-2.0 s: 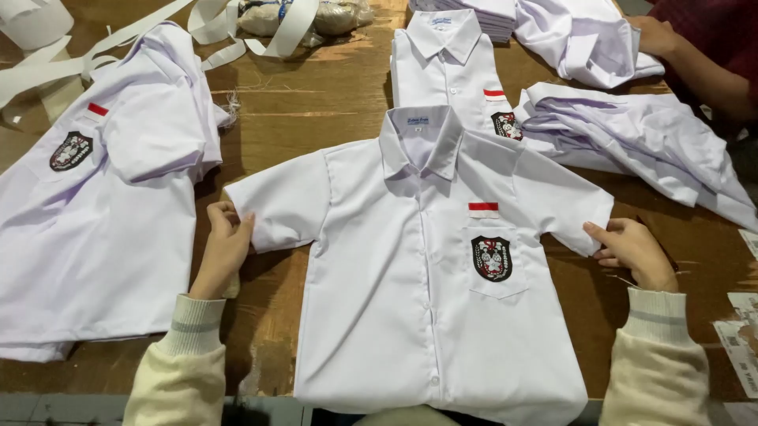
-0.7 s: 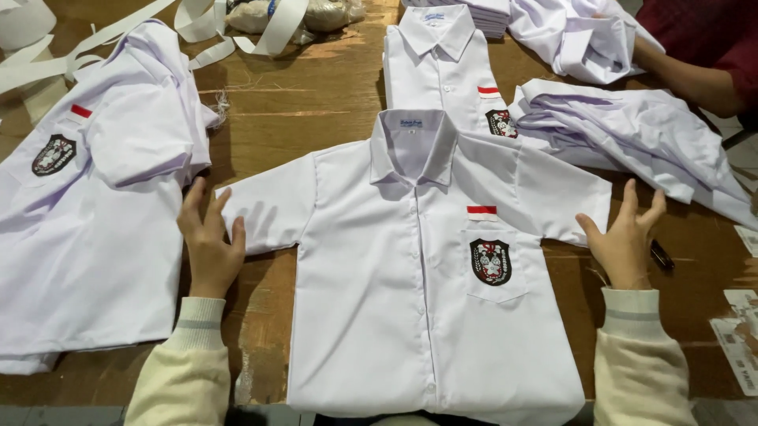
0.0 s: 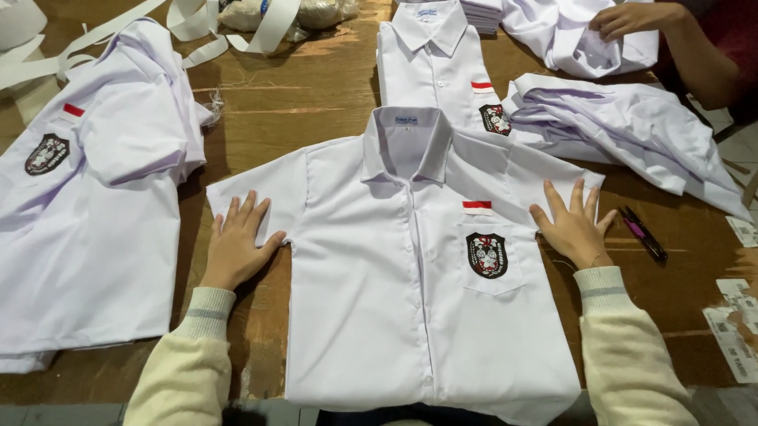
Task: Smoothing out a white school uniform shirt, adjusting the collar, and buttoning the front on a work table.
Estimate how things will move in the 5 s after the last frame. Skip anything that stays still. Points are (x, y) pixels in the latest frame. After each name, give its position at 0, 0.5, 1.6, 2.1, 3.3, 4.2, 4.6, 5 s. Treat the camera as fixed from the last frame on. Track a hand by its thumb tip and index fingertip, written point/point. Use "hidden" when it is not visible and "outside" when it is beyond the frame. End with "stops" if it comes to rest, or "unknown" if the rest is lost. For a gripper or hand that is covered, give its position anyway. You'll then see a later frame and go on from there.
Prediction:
left hand: (285, 232)/(269, 202) (289, 234)/(284, 205) (241, 262)/(244, 245) (308, 367)/(281, 369) (358, 257)/(361, 249) (402, 208)/(403, 187) (412, 185)/(409, 174) (417, 184)/(419, 160)
right hand: (530, 202)/(546, 183) (520, 208)/(531, 186) (597, 218)/(608, 198) (546, 334)/(560, 335) (496, 264)/(500, 240) (408, 176)/(410, 154) (416, 183)/(421, 155) (459, 158)/(463, 133)

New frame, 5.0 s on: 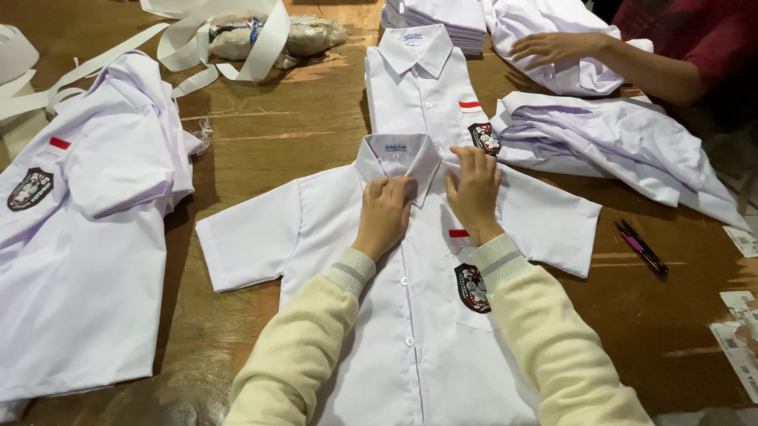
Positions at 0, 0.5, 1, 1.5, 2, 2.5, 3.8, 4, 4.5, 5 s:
left hand: (409, 203)/(410, 180) (430, 156)/(415, 156) (425, 155)/(413, 155) (421, 155)/(411, 154) (427, 159)/(419, 150) (374, 156)/(367, 143) (378, 207)/(379, 199) (390, 221)/(390, 200) (388, 217)/(393, 200) (396, 195)/(392, 192)
right hand: (449, 176)/(452, 151) (455, 172)/(465, 166) (512, 183)/(519, 171) (579, 188)/(593, 187) (568, 176)/(590, 168) (419, 155)/(433, 143) (404, 191)/(414, 178) (392, 219)/(398, 202) (394, 218)/(400, 202) (398, 198)/(405, 204)

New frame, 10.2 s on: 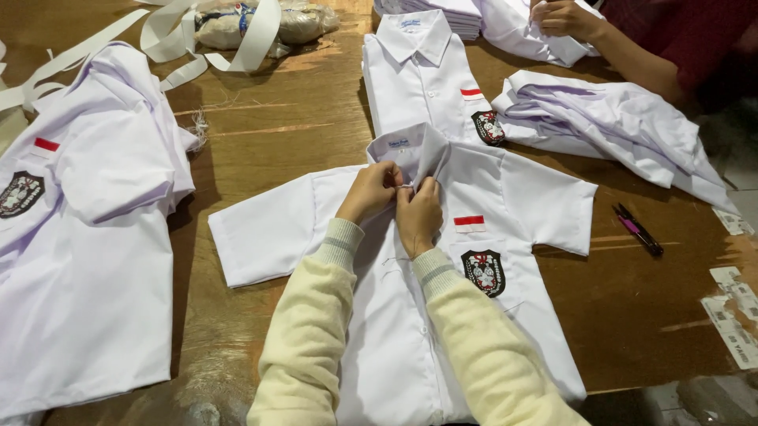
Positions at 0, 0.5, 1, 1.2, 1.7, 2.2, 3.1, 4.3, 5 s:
left hand: (396, 194)/(398, 185) (400, 194)/(399, 185) (400, 193)/(398, 184) (400, 194)/(398, 185) (401, 186)/(405, 177) (401, 195)/(402, 188) (409, 190)/(409, 193) stops

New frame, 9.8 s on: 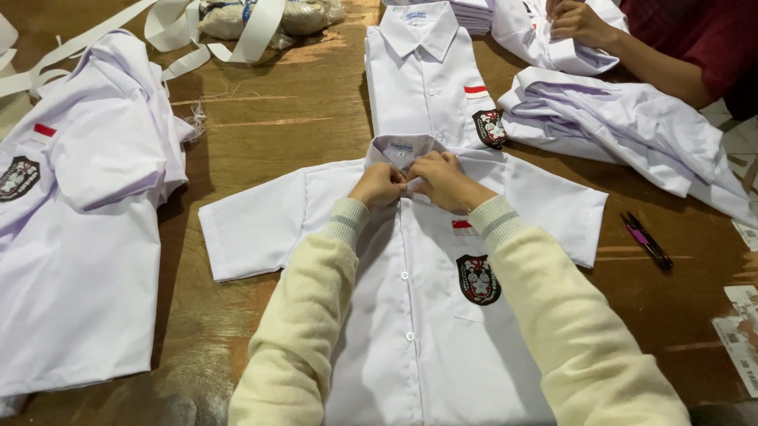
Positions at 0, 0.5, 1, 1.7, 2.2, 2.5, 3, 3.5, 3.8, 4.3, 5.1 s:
left hand: (408, 188)/(405, 189) (406, 195)/(404, 193) (402, 194)/(400, 187) (373, 162)/(360, 146) (382, 165)/(380, 145) (396, 182)/(391, 173) (398, 188)/(390, 177) (397, 188)/(401, 173) (403, 188)/(401, 173) (371, 172)/(382, 158) (415, 167)/(403, 164)
right hand: (411, 192)/(412, 183) (411, 192)/(412, 185) (403, 196)/(411, 186) (429, 152)/(445, 130) (402, 183)/(405, 155) (394, 189)/(400, 184) (401, 188)/(407, 183) (405, 184)/(409, 172) (405, 185)/(413, 172) (394, 187)/(402, 179) (421, 139)/(420, 133)

